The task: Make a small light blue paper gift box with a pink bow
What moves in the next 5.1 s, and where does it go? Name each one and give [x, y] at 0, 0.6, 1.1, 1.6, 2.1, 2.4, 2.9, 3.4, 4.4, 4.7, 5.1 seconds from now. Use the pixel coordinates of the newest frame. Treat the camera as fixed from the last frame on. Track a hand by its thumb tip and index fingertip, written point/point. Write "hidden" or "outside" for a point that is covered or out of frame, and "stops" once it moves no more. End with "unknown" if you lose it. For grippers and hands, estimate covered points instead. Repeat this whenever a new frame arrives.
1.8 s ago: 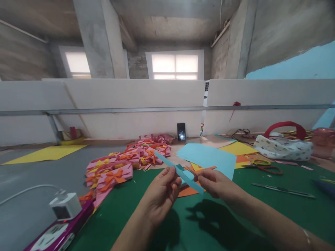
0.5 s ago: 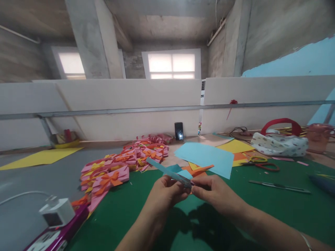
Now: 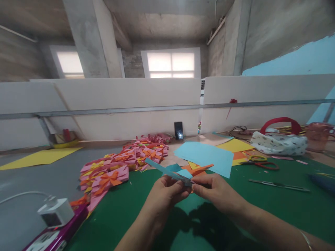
light blue paper strip: [175, 176] [179, 176] [180, 176] [182, 179] [182, 180] [184, 182] [184, 182] [185, 184] [192, 193] [192, 193] [185, 188]
left hand: [188, 181]/[186, 177] [183, 177]/[181, 175] [185, 178]/[183, 179] [188, 181]/[187, 181] [190, 183]/[189, 182] [191, 184]/[190, 183] [191, 186]/[190, 184] [193, 188]/[193, 188] [198, 193]/[194, 197] [200, 193]/[195, 198] [189, 182]/[188, 184]
right hand: [192, 188]/[187, 195] [192, 185]/[189, 194] [192, 185]/[191, 196] [192, 186]/[189, 194] [192, 186]/[189, 195] [191, 186]/[186, 193] [190, 185]/[185, 193] [190, 186]/[182, 188] [190, 190]/[182, 195] [190, 188]/[189, 202] [192, 182]/[184, 183]

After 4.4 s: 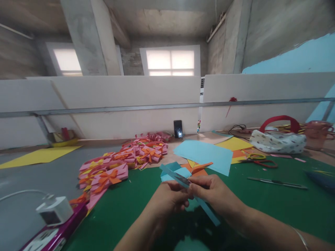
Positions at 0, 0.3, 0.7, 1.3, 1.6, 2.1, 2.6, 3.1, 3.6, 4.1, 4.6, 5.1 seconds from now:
light blue paper strip: [191, 190] [191, 190] [184, 186] [191, 183] [186, 192] [187, 191] [189, 191] [192, 190] [195, 193] [197, 194] [200, 198] [202, 200]
pink thread snips with black blades: [189, 182] [190, 182] [191, 179] [200, 178] [191, 184] [193, 178] [190, 180] stops
left hand: [196, 190]/[193, 195] [198, 190]/[194, 195] [188, 180]/[187, 182] [181, 175]/[179, 162] [170, 168]/[169, 166] [173, 168]/[170, 169] [175, 169]/[173, 169] [177, 170]/[175, 170] [187, 177]/[186, 177] [187, 179]/[187, 178] [185, 174]/[185, 176] [186, 175]/[185, 175]
right hand: [189, 188]/[181, 193] [189, 186]/[188, 200] [191, 180]/[183, 181] [191, 184]/[193, 187] [189, 187]/[190, 199] [194, 176]/[190, 185] [188, 182]/[196, 197] [187, 182]/[191, 195] [187, 184]/[186, 194] [187, 184]/[187, 194] [188, 183]/[187, 194] [188, 183]/[185, 193]

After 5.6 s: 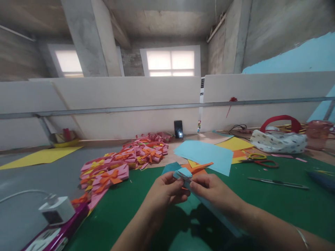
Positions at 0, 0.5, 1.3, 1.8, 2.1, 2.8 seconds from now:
light blue paper strip: [205, 204] [206, 205] [208, 206] [209, 208] [209, 210] [211, 212]
right hand: [188, 184]/[184, 193] [187, 184]/[186, 193] [188, 184]/[186, 193] [190, 177]/[189, 197] [190, 179]/[190, 196] [188, 183]/[188, 197]

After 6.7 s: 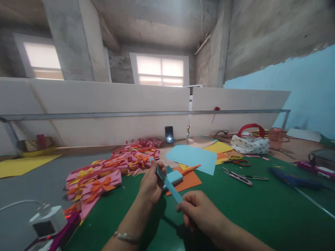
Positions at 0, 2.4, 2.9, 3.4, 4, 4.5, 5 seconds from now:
light blue paper strip: [169, 185] [170, 238] [168, 238] stops
dark blue hot glue gun: [292, 180] hidden hidden [235, 212] [236, 213] [240, 216] [238, 214]
left hand: [157, 161]/[160, 166] [205, 243]/[207, 239] outside/[208, 243] outside/[206, 239] outside/[207, 236] stops

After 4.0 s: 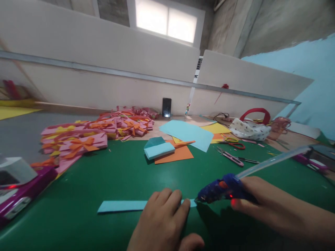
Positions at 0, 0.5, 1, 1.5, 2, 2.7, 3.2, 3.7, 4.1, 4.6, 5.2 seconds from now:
light blue paper strip: [147, 205] [147, 205] [147, 205] [147, 205] [143, 222] [183, 132] [208, 137] [212, 143] [211, 143] [207, 147] [204, 147]
dark blue hot glue gun: [225, 190] [228, 193] [227, 191] [251, 173] [267, 161] [275, 165] stops
light blue folded paper box: [159, 149] [159, 149] [159, 149] [159, 149] [159, 149] [159, 149] [161, 148] [169, 151] [168, 151] [170, 152] [171, 153]

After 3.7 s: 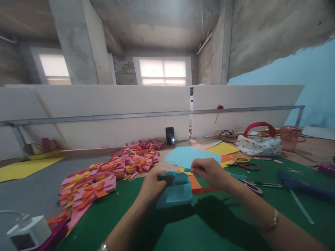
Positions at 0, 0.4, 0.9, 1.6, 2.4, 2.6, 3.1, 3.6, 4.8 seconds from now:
light blue paper strip: [216, 174] [213, 174] [211, 179] [209, 178] [208, 178] [210, 181] [218, 176] [217, 161] [173, 166]
light blue folded paper box: [174, 189] [174, 188] [176, 189] [176, 191] [177, 191] [178, 192] [181, 196] [177, 186] [178, 181]
left hand: [172, 179]/[174, 182] [173, 177]/[174, 179] [176, 177]/[175, 182] [177, 180]/[175, 188] [176, 180]/[177, 187] [177, 180]/[178, 187] [184, 184]/[184, 183] [175, 176]/[177, 180] [176, 174]/[179, 179]
right hand: [193, 171]/[194, 175] [195, 171]/[196, 176] [190, 178]/[195, 183] [193, 180]/[189, 183] [191, 182]/[195, 184] [192, 183]/[192, 186] [190, 186]/[176, 167] [188, 175]/[181, 172] [186, 174]/[184, 180]

